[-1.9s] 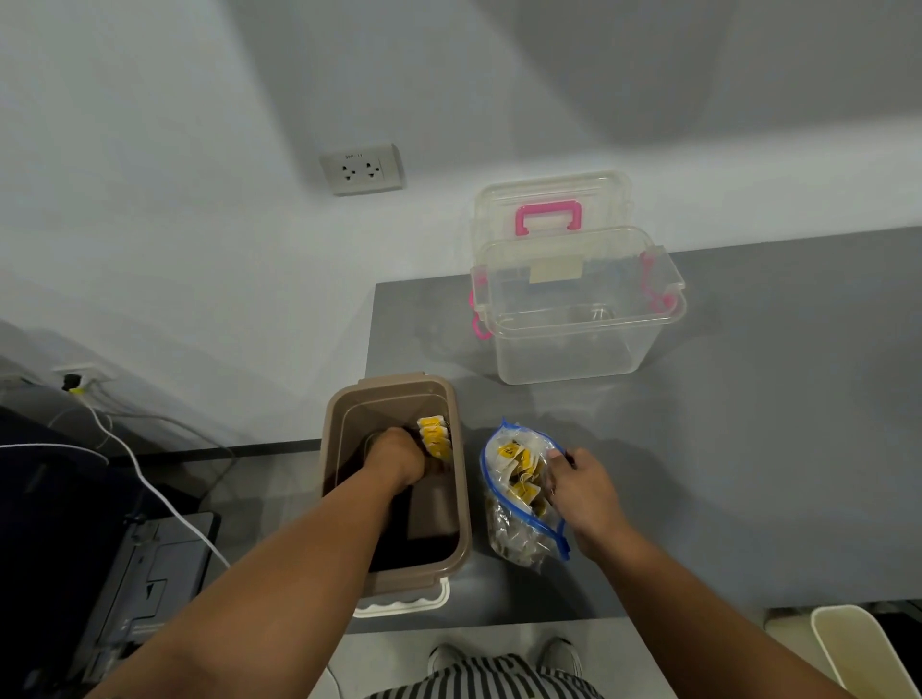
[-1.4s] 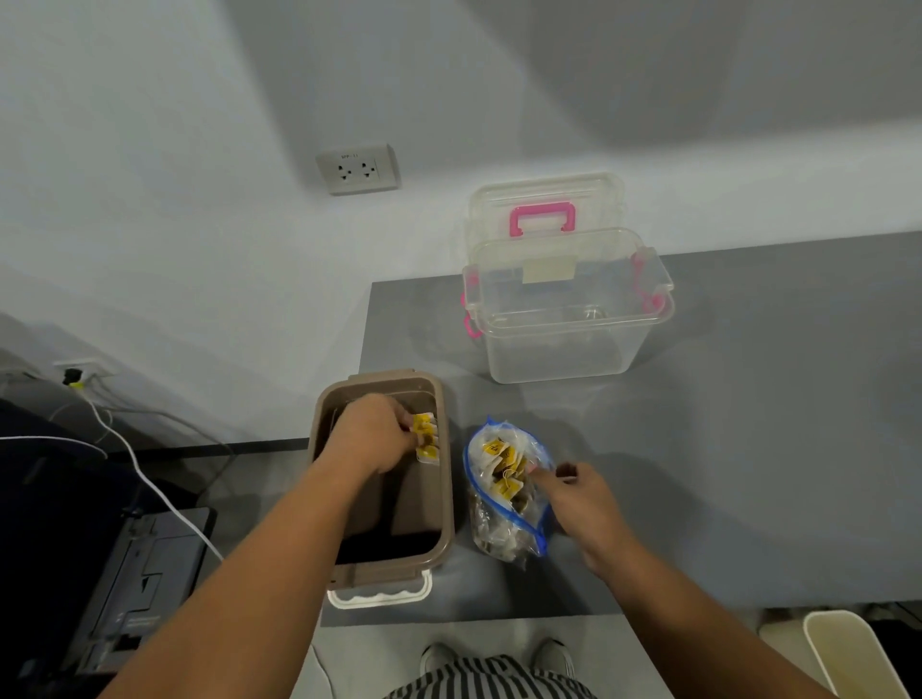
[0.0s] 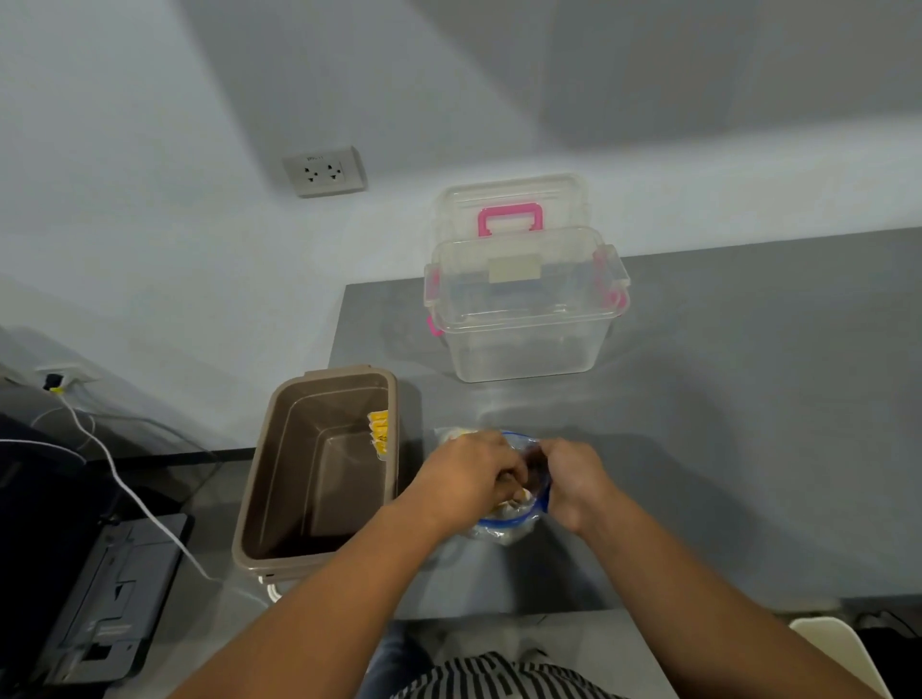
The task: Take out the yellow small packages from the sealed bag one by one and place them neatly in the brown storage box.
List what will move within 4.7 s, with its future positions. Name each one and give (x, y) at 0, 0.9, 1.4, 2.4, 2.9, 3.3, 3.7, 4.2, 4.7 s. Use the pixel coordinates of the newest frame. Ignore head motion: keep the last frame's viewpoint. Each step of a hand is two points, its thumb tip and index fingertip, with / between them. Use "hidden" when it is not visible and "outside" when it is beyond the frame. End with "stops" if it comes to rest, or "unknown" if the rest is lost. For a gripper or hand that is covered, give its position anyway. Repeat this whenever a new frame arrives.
clear zip bag with blue seal: (507, 504) (476, 477) (469, 476) (464, 478) (464, 480) (464, 487) (480, 500) (475, 497) (472, 494)
small yellow and white packet: hidden (358, 388) (361, 464) (378, 459) (374, 469) stops
left hand: (517, 481)/(526, 469) (355, 380)/(352, 378) (357, 454)/(361, 460) (372, 442)/(376, 443) (388, 393)/(389, 394) (434, 437)/(438, 431) (471, 459)/(481, 460) (469, 443)/(476, 440) (468, 443)/(471, 441)
right hand: (530, 469)/(519, 466) (514, 431)/(506, 443) (505, 431)/(496, 443) (502, 437)/(493, 451) (500, 437)/(493, 454) (500, 441)/(496, 458) (503, 446)/(496, 460) (503, 443)/(497, 455) (503, 442)/(495, 452)

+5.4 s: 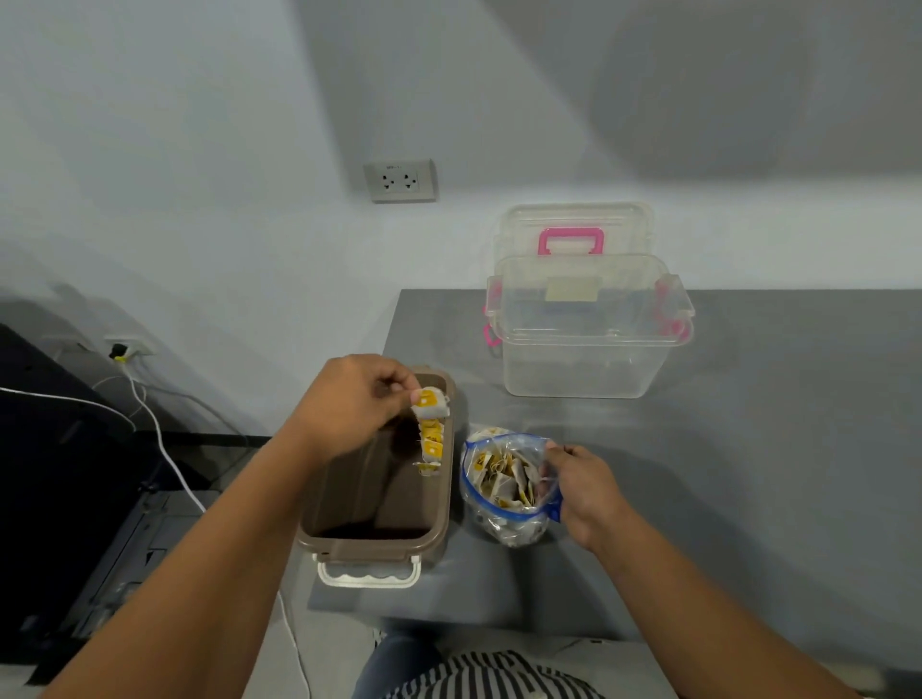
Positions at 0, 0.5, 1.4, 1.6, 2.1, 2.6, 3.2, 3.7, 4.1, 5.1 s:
clear zip bag with blue seal: (509, 487) (509, 486) (507, 487) (506, 487) (507, 488) (503, 489) (532, 493) (540, 494) (527, 494) (510, 478)
small yellow and white packet: (429, 402) (412, 481) (428, 470) stops
small yellow and white packet: hidden hidden hidden hidden hidden hidden hidden (528, 478) (528, 465) (391, 445)
left hand: (416, 393)/(416, 396) (405, 469)/(408, 471) (414, 491)/(410, 472) (420, 472)/(413, 462) (422, 469)/(408, 462) (479, 413)/(474, 408) (493, 462)/(505, 464) (506, 457)/(531, 458) (529, 455)/(526, 447) (386, 433)/(391, 436)
right hand: (548, 448)/(537, 461) (547, 451)/(535, 461) (547, 454)/(534, 465) (546, 455)/(533, 465) (545, 451)/(536, 467) (526, 465)/(548, 461) (546, 498)/(549, 482) (573, 462)/(555, 466) (568, 443)/(557, 461) (557, 444)/(547, 460)

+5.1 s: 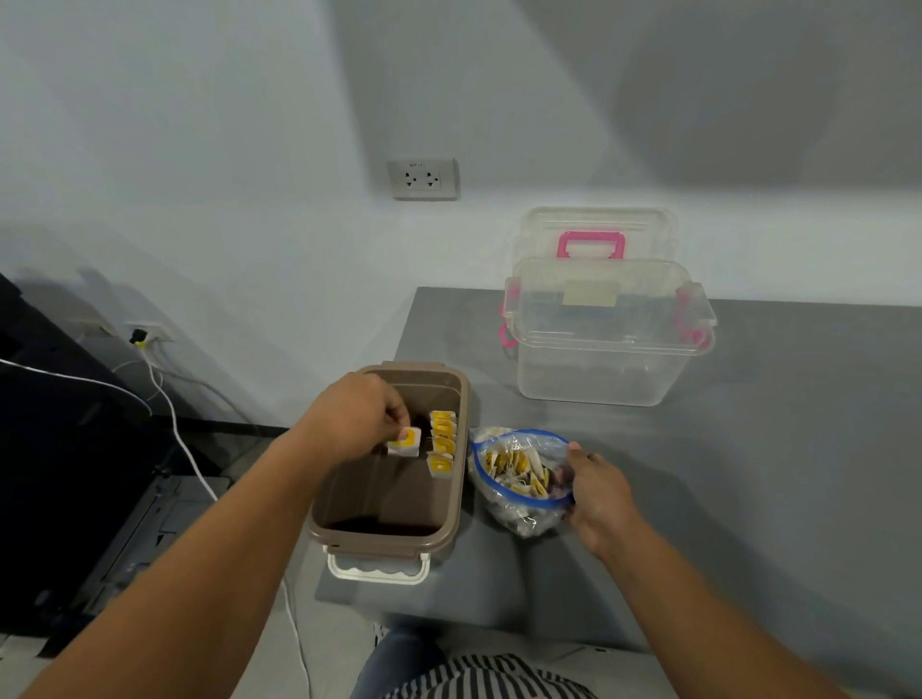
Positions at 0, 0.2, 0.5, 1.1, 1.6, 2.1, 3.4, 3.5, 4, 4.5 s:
clear zip bag with blue seal: (521, 480) (520, 481) (521, 482) (521, 483) (524, 488) (543, 507) (527, 495) (526, 494) (524, 488) (519, 486)
small yellow and white packet: (405, 441) (412, 473) (439, 474) stops
small yellow and white packet: hidden hidden hidden hidden hidden hidden (539, 431) (534, 429) (487, 400) (408, 421)
left hand: (400, 429)/(405, 433) (403, 455)/(413, 465) (421, 461)/(426, 462) (433, 455)/(430, 455) (509, 429)/(515, 417) (531, 453)/(562, 455) (538, 439)/(550, 413) (536, 446)/(546, 415) (491, 394)/(489, 385) (406, 415)/(405, 409)
right hand: (571, 449)/(560, 464) (571, 449)/(559, 466) (572, 451)/(561, 468) (573, 452)/(558, 467) (571, 451)/(560, 472) (578, 455)/(570, 481) (578, 455)/(564, 472) (578, 455)/(562, 473) (575, 456)/(565, 475) (568, 453)/(557, 474)

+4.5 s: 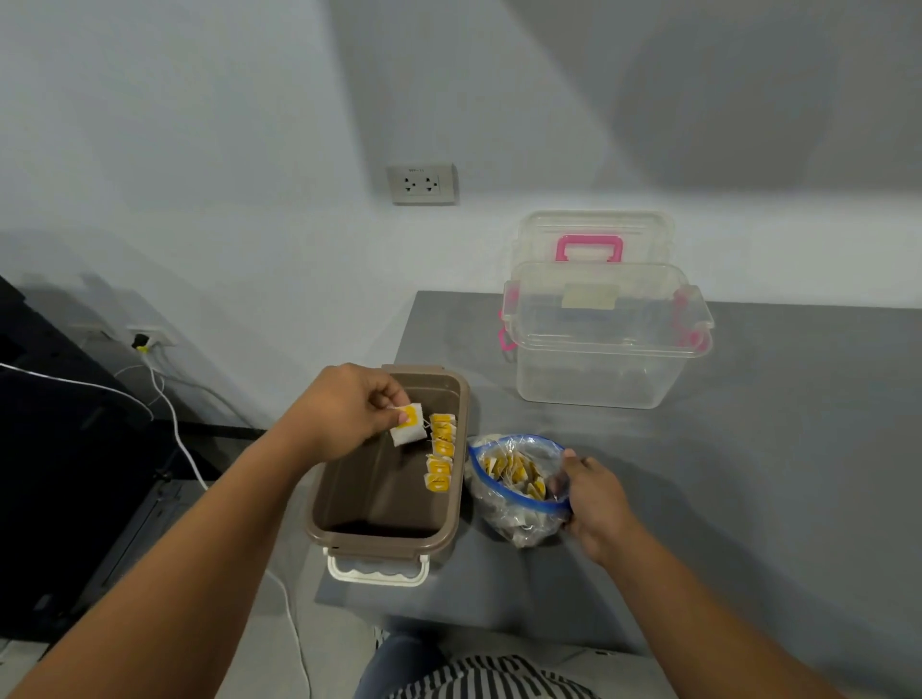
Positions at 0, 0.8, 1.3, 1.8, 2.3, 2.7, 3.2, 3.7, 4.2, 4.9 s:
clear zip bag with blue seal: (519, 489) (518, 490) (517, 490) (517, 491) (517, 490) (517, 489) (518, 493) (556, 514) (560, 515) (552, 502)
small yellow and white packet: (408, 424) (431, 492) (439, 491) (437, 495) (439, 486) (438, 486) (437, 487) (437, 487) (437, 487) hidden
left hand: (405, 417)/(405, 412) (428, 486)/(427, 482) (437, 477)/(432, 469) (429, 502)/(422, 478) (435, 489)/(427, 476) (437, 496)/(428, 478) (473, 417)/(459, 419) (541, 484)/(550, 484) (547, 491)/(548, 496) (534, 458)/(546, 447)
right hand: (567, 455)/(556, 477) (565, 460)/(555, 478) (564, 462)/(554, 481) (565, 461)/(554, 481) (565, 462)/(555, 483) (566, 461)/(555, 481) (569, 460)/(558, 481) (590, 466)/(581, 488) (586, 467)/(572, 480) (586, 499)/(592, 492)

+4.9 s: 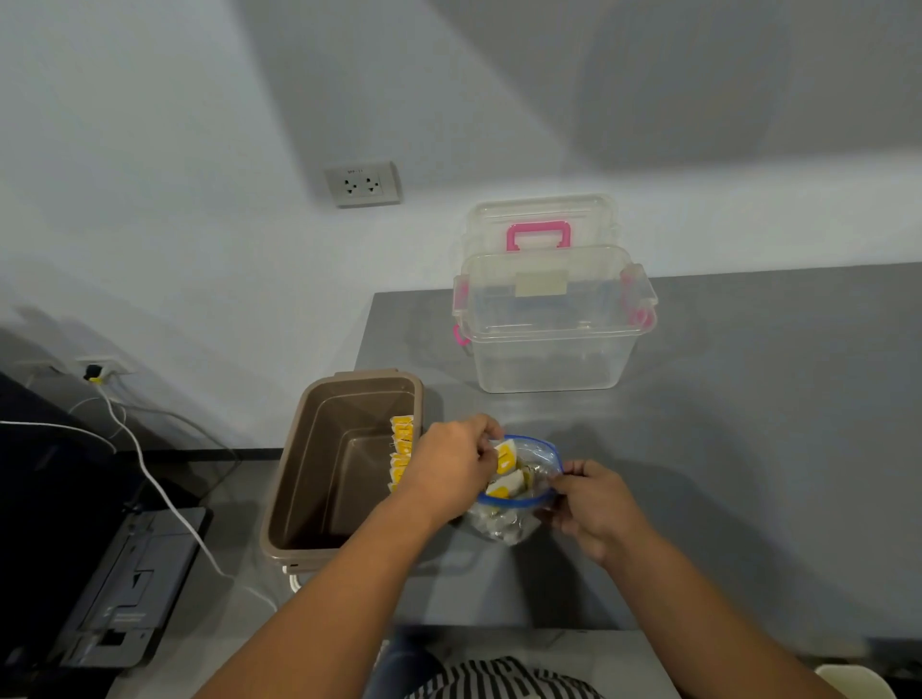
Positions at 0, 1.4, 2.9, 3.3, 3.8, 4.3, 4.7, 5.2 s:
clear zip bag with blue seal: (514, 491) (493, 481) (515, 495) (518, 496) (513, 495) (509, 493) (493, 487) (487, 482)
small yellow and white packet: (504, 457) (386, 504) hidden hidden hidden hidden (392, 505) (392, 505)
small yellow and white packet: hidden hidden hidden hidden (503, 468) (497, 470) (442, 404) (358, 486)
left hand: (490, 451)/(501, 438) (382, 483)/(386, 490) (476, 471)/(482, 471) (480, 488)/(485, 482) (494, 453)/(507, 450) (490, 454)/(498, 449) (430, 399)/(432, 398) (356, 471)/(352, 477)
right hand: (547, 485)/(551, 478) (536, 446)/(522, 451) (543, 455)/(535, 469) (546, 455)/(532, 463) (544, 456)/(532, 466) (541, 454)/(529, 464) (536, 449)/(522, 459) (528, 446)/(514, 455)

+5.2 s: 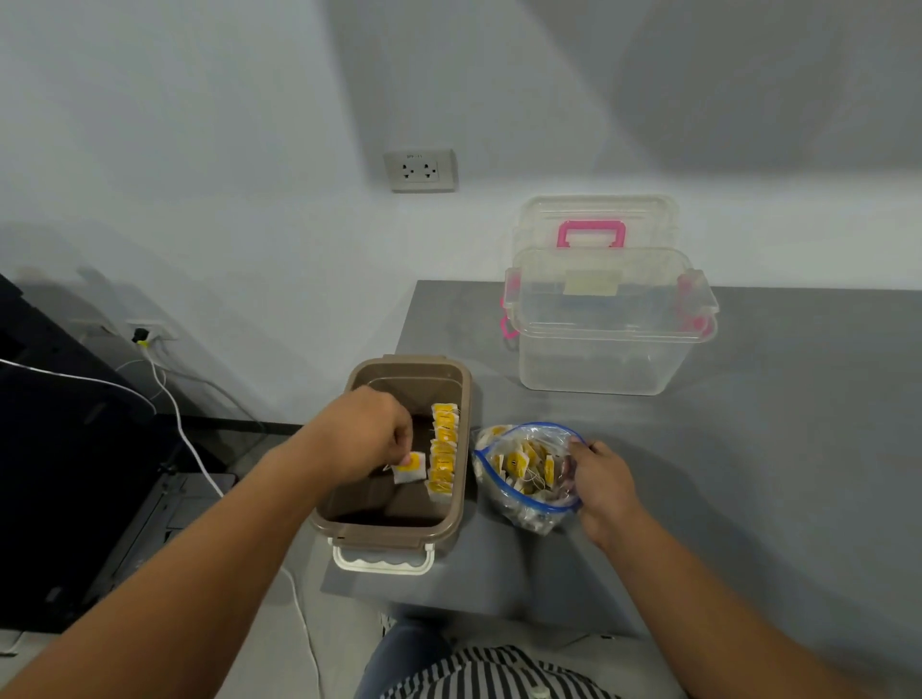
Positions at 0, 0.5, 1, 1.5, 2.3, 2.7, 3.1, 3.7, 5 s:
clear zip bag with blue seal: (527, 477) (528, 478) (529, 477) (536, 479) (556, 493) (546, 487) (547, 488) (551, 489) (536, 479)
small yellow and white packet: (409, 467) (436, 492) (438, 499) stops
small yellow and white packet: hidden hidden hidden hidden hidden (560, 452) (553, 463) (550, 469) (530, 443)
left hand: (404, 452)/(401, 457) (426, 480)/(430, 483) (431, 476)/(431, 472) (526, 426)/(528, 420) (555, 458)/(557, 463) (547, 439)/(553, 435) (548, 446)/(538, 451) (551, 466)/(560, 440) (531, 441)/(535, 426)

